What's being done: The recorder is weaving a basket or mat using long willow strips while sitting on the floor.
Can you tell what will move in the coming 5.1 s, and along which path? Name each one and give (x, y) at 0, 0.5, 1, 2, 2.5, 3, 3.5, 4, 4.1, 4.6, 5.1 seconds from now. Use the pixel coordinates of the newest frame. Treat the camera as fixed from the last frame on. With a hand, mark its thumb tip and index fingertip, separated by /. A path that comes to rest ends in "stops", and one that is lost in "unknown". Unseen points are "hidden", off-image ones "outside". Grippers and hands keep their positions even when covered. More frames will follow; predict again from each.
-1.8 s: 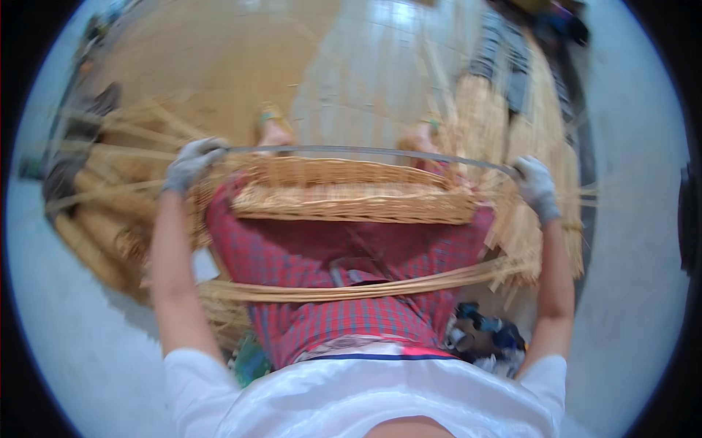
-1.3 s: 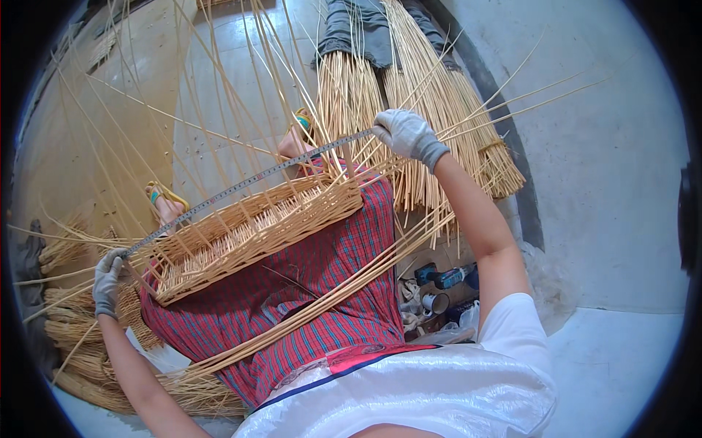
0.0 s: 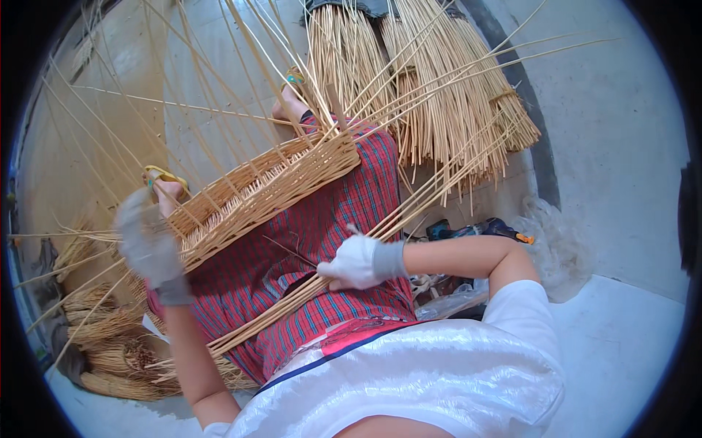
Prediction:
rectangular wicker basket: (263, 197) (244, 204) (249, 209) (243, 209) (249, 204) (224, 145) (221, 158) (205, 154) (209, 167) (241, 206) (240, 209)
tape measure: (329, 276) (349, 276) (349, 276) (349, 276) (349, 276) (349, 276) (349, 276) (349, 276) (349, 276) hidden hidden
left hand: (160, 213)/(146, 199) (344, 162)/(323, 107) (342, 159)/(326, 104) (333, 48)/(313, 27) (152, 261)/(151, 260) (123, 193)/(131, 198) (114, 236)/(130, 228) (84, 225)/(101, 214) (84, 234)/(101, 226) (160, 257)/(161, 261) (170, 261)/(155, 267)
right hand: (333, 285)/(330, 272) (382, 68)/(371, 59) (402, 95)/(404, 92) (329, 127)/(347, 123) (327, 158)/(343, 127) (311, 86)/(327, 65) (323, 93)/(337, 74) (319, 98)/(342, 76) (323, 105)/(347, 83) (332, 155)/(344, 130) (217, 254)/(197, 233)

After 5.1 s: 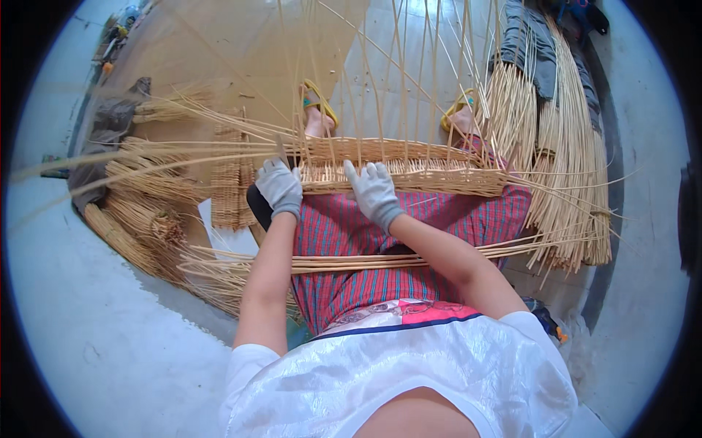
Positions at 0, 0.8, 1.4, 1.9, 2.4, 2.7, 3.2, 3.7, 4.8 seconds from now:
rectangular wicker basket: (397, 171) (393, 165) (386, 163) (386, 163) (386, 163) (390, 158) (391, 163) (394, 159) (400, 160)
long willow strip: hidden hidden (391, 255) (384, 180) (454, 155) (466, 177) (472, 168) (338, 59) (488, 170)
left hand: (295, 169)/(277, 163) (304, 110)/(301, 79) (300, 203)/(300, 189) (277, 216)/(273, 211) (322, 183)/(325, 163) (307, 184)/(307, 146) (354, 189)/(350, 169) (349, 163)/(352, 170) (389, 151)/(386, 161)
right hand: (352, 191)/(349, 163) (353, 192)/(349, 176) (363, 266)/(360, 257) (410, 205)/(410, 198) (453, 156)/(459, 149) (458, 168)/(464, 168) (451, 170)/(456, 168) (321, 79)/(323, 56) (460, 165)/(456, 168)

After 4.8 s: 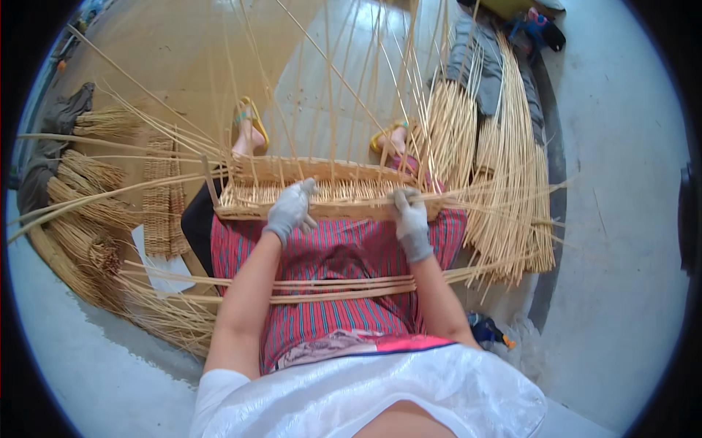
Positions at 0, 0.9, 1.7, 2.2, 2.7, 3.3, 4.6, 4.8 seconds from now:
rectangular wicker basket: (329, 189) (334, 194) (327, 195) (346, 200) (327, 197) (314, 205) (321, 182) (322, 184)
long willow strip: (422, 197) (404, 204) (446, 192) (479, 193) (458, 192) hidden hidden hidden
long willow strip: hidden hidden hidden hidden hidden (280, 286) (370, 205) (377, 222)
left hand: (317, 180)/(315, 189) (326, 169)/(299, 157) (366, 188)/(359, 192) (375, 166)/(370, 158) (403, 188)/(394, 196) (226, 264)/(222, 253) (220, 203)/(213, 181) (225, 201)/(221, 184)
right hand: (393, 192)/(389, 195) (407, 192)/(391, 198) (428, 179)/(424, 173) (453, 194)/(459, 192) (463, 164)/(466, 150) (331, 261)/(324, 254) (367, 200)/(372, 199) (357, 220)/(363, 216)

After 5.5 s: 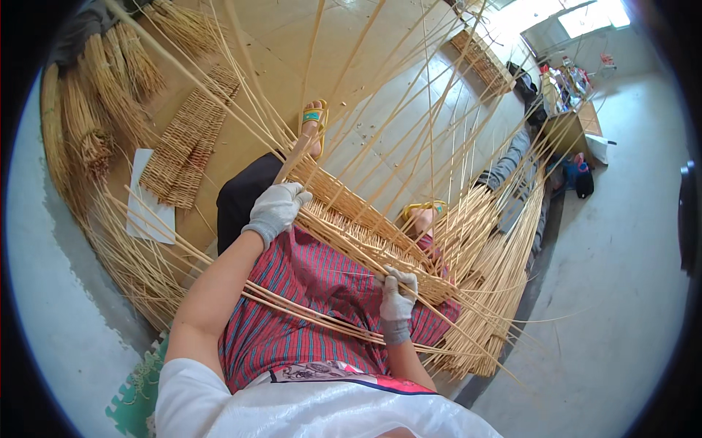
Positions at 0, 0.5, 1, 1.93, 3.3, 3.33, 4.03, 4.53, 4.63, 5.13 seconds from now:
rectangular wicker basket: (362, 230) (353, 226) (364, 230) (355, 230) (353, 236) (354, 235) (347, 231) (352, 234) (353, 236) (345, 234)
long willow strip: (400, 283) (394, 118) (420, 256) (411, 221) (424, 286) (425, 286) (449, 252) (449, 283) (445, 285) (458, 236)
left hand: (308, 198)/(302, 198) (315, 200)/(305, 209) (320, 208)/(303, 209) (350, 230)/(335, 233) (366, 228)/(345, 214) (367, 226)/(346, 213) (385, 247)/(366, 250) (391, 241)/(375, 241) (392, 232)/(375, 220) (411, 257)/(401, 261)
right hand: (390, 276)/(397, 274) (378, 142)/(391, 127) (416, 248)/(387, 257) (393, 223)/(402, 214) (402, 257)/(393, 252) (401, 261)/(393, 255) (432, 250)/(443, 243) (438, 279)/(434, 273) (437, 279)/(433, 272) (454, 246)/(455, 240)

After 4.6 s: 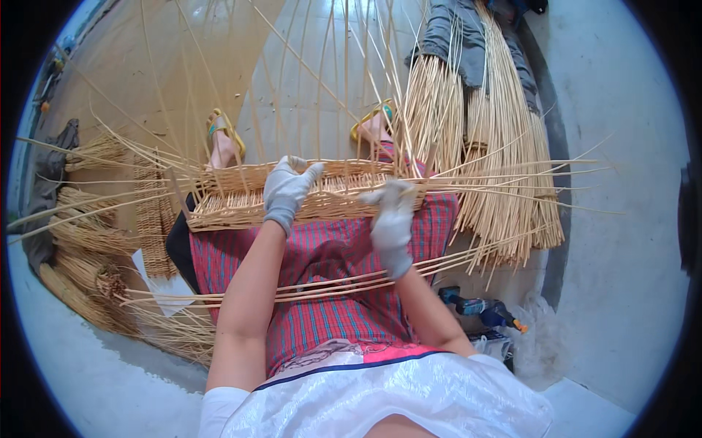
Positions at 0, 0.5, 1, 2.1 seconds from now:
long willow strip: (411, 184) (392, 125) (450, 180) (478, 152)
left hand: (318, 171)/(302, 170) (359, 179)/(357, 188) (366, 160)/(338, 139) (411, 202)/(418, 158)
right hand: (389, 186)/(382, 180) (389, 139)/(387, 131) (426, 183)/(425, 177) (472, 151)/(471, 149)

